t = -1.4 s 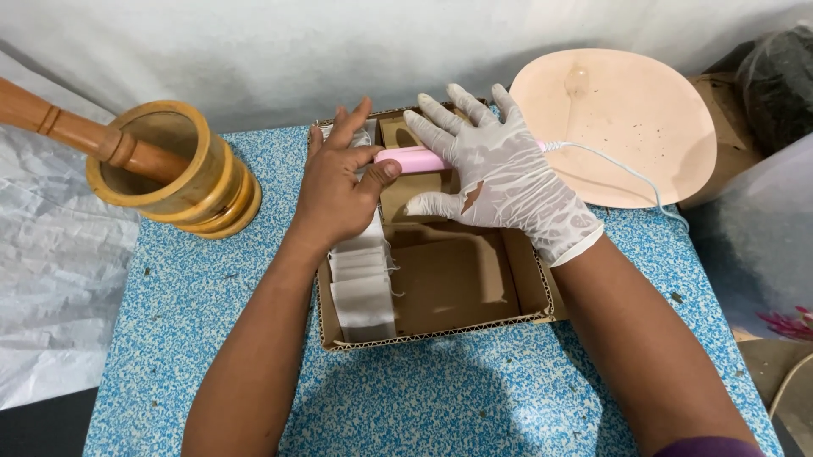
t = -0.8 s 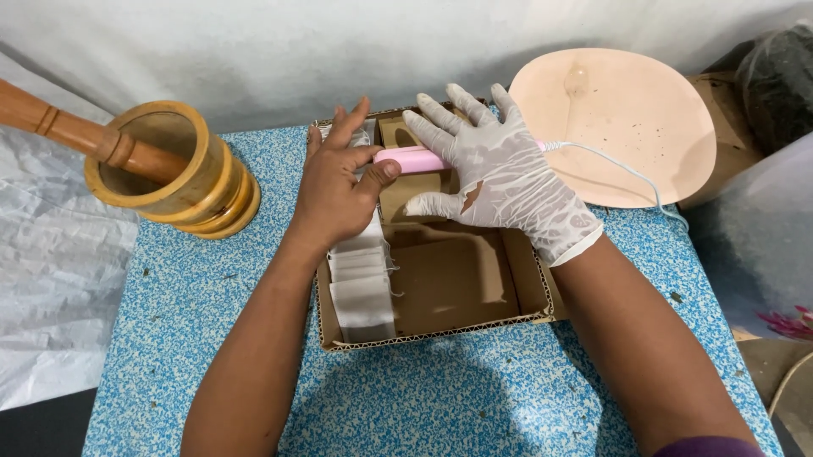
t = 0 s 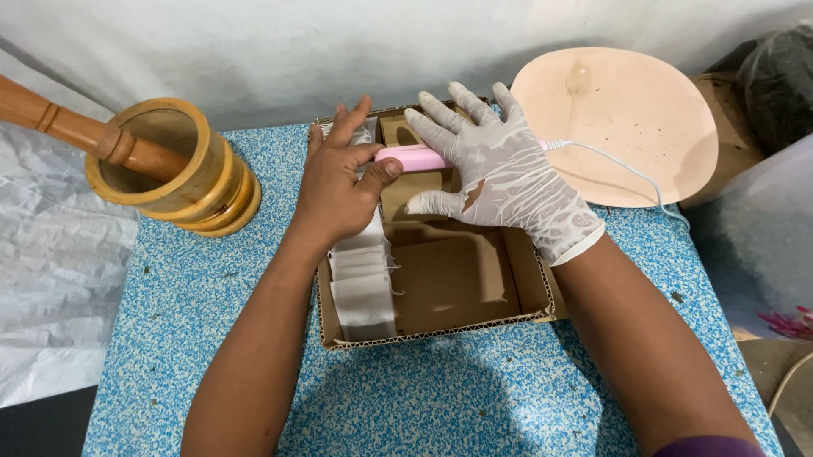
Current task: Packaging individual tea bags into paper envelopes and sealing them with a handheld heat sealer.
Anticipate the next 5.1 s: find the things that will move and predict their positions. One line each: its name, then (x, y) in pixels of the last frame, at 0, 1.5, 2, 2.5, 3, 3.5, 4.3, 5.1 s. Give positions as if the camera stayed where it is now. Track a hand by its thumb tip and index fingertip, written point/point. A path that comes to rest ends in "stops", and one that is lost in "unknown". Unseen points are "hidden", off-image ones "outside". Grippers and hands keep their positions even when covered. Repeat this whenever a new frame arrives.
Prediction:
pink handheld heat sealer: (447, 156) (450, 152) (461, 129) (580, 154) (763, 246) (736, 278) (768, 268) (685, 252)
brown paper envelope: (413, 187) (421, 188) (429, 179) stops
left hand: (399, 161)/(395, 153) (403, 160)/(391, 146) (402, 156)/(380, 93) (477, 178)/(474, 92) (625, 219)/(657, 162) (647, 250)/(679, 216) (634, 223)/(652, 178) (414, 194)/(400, 170)
right hand: (413, 211)/(411, 115) (437, 167)/(438, 140) (445, 154)/(444, 92) (550, 187)/(537, 105) (683, 263)/(722, 204) (689, 287)/(709, 244) (678, 260)/(734, 250) (456, 198)/(449, 180)

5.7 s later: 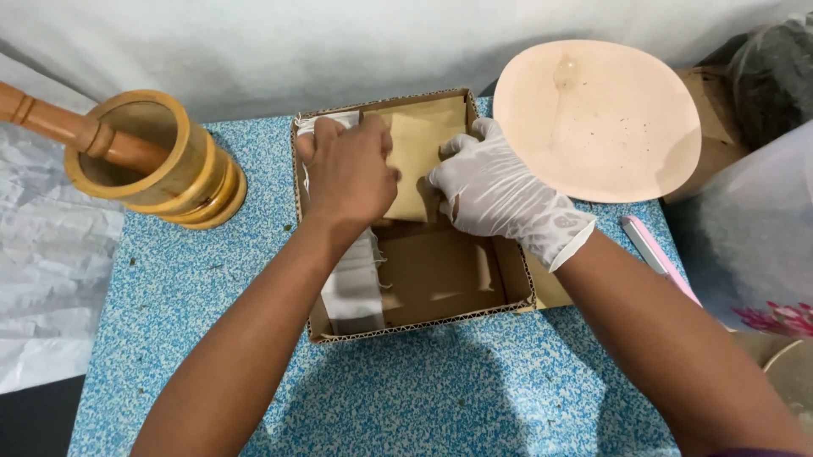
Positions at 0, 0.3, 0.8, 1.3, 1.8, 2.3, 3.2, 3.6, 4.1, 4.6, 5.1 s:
brown paper envelope: (410, 169) (418, 161) (422, 177) (413, 178) (405, 146) (406, 146) (394, 156) stops
left hand: (394, 175)/(383, 156) (401, 144)/(385, 123) (413, 182)/(401, 152) (378, 175)/(379, 156) (381, 161)/(370, 143) (368, 145)/(354, 135) (346, 180)/(341, 164) (318, 212)/(320, 205) (321, 219)/(322, 222) (317, 205)/(315, 215) (331, 234)/(327, 230)
right hand: (440, 215)/(440, 198) (454, 165)/(455, 157) (457, 166)/(440, 161) (453, 169)/(448, 142) (445, 158)/(441, 133) (460, 134)/(454, 112) (398, 193)/(391, 163) (391, 239)/(346, 214) (396, 244)/(346, 220) (397, 245)/(348, 222) (400, 246)/(354, 226)

